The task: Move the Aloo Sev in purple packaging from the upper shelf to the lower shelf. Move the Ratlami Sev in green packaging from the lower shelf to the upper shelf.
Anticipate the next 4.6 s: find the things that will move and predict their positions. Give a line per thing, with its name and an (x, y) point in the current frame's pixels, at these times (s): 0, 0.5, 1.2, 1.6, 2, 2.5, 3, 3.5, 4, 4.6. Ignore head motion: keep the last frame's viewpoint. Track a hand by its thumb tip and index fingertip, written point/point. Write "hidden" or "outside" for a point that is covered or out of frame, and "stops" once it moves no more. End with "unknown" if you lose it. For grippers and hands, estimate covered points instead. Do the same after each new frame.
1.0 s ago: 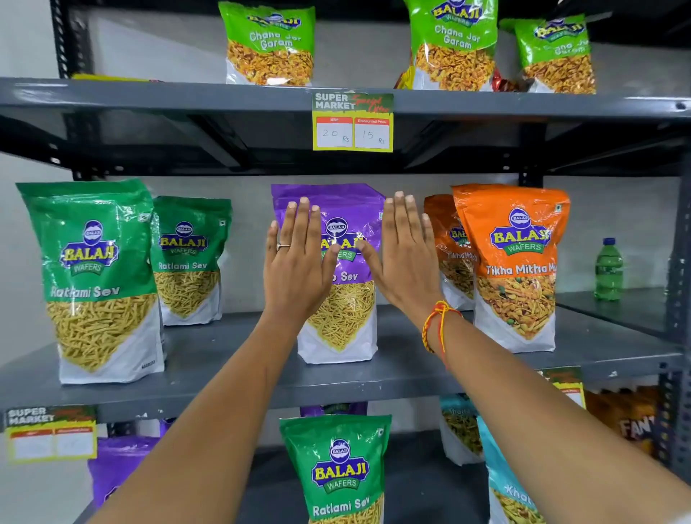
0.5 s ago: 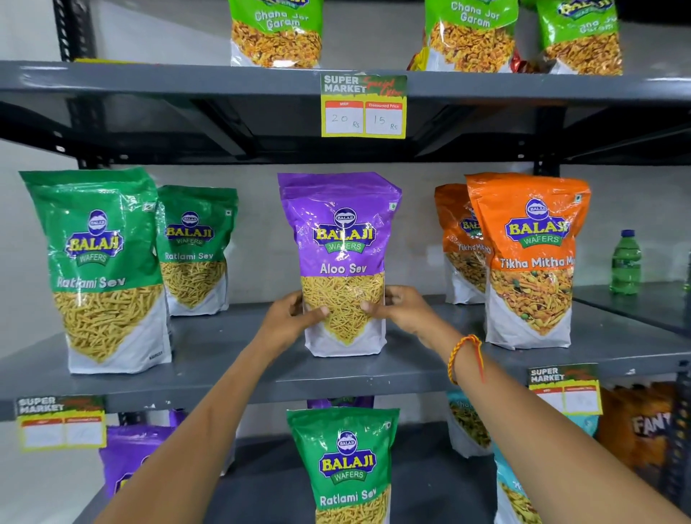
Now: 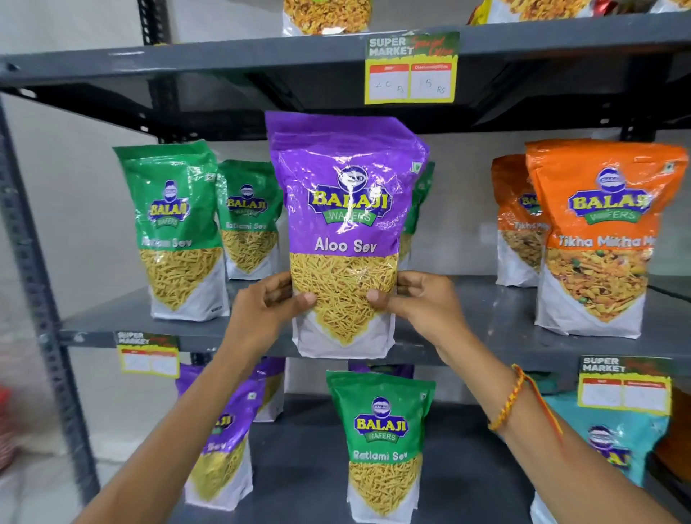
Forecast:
purple Aloo Sev packet: (344, 240) (266, 404) (283, 442) (280, 436) (292, 433) stops
green Ratlami Sev packet: (382, 447) (382, 447) (382, 447) (382, 447) (379, 441) (415, 473) (426, 380) (391, 230) (389, 236) (387, 236)
left hand: (315, 299)/(313, 276) (241, 513)/(224, 457) (272, 498)/(267, 463) (272, 494)/(251, 463) (367, 481)/(349, 449) (397, 515)/(390, 499) (400, 449)/(384, 404) (368, 274)/(361, 251) (380, 301)/(366, 278) (376, 308)/(370, 292)
right hand: (366, 296)/(373, 280) (312, 488)/(311, 448) (301, 484)/(308, 474) (310, 482)/(322, 455) (391, 467)/(409, 452) outside/(439, 493) (449, 464)/(462, 412) (408, 287)/(417, 256) (411, 288)/(425, 269) (407, 303)/(412, 288)

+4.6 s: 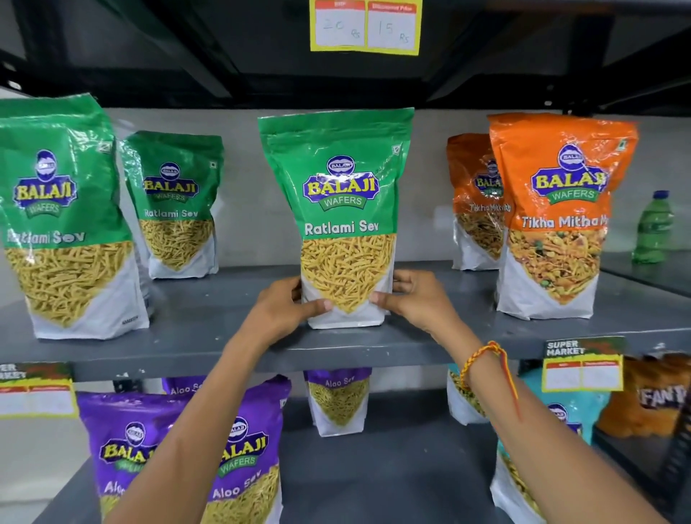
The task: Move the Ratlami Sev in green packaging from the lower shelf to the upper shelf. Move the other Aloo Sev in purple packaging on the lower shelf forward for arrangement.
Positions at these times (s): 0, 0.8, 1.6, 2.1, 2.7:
purple Aloo Sev packet: (243, 467) (236, 469) (343, 441) (352, 442) (350, 454)
green Ratlami Sev packet: (342, 221) (341, 248) stops
left hand: (333, 305)/(325, 286) outside (331, 494)/(320, 478) (342, 490)/(328, 469) (341, 508)/(326, 481)
right hand: (368, 297)/(373, 280) (280, 492)/(297, 471) (369, 488)/(371, 461) (359, 484)/(364, 467) (361, 497)/(370, 482)

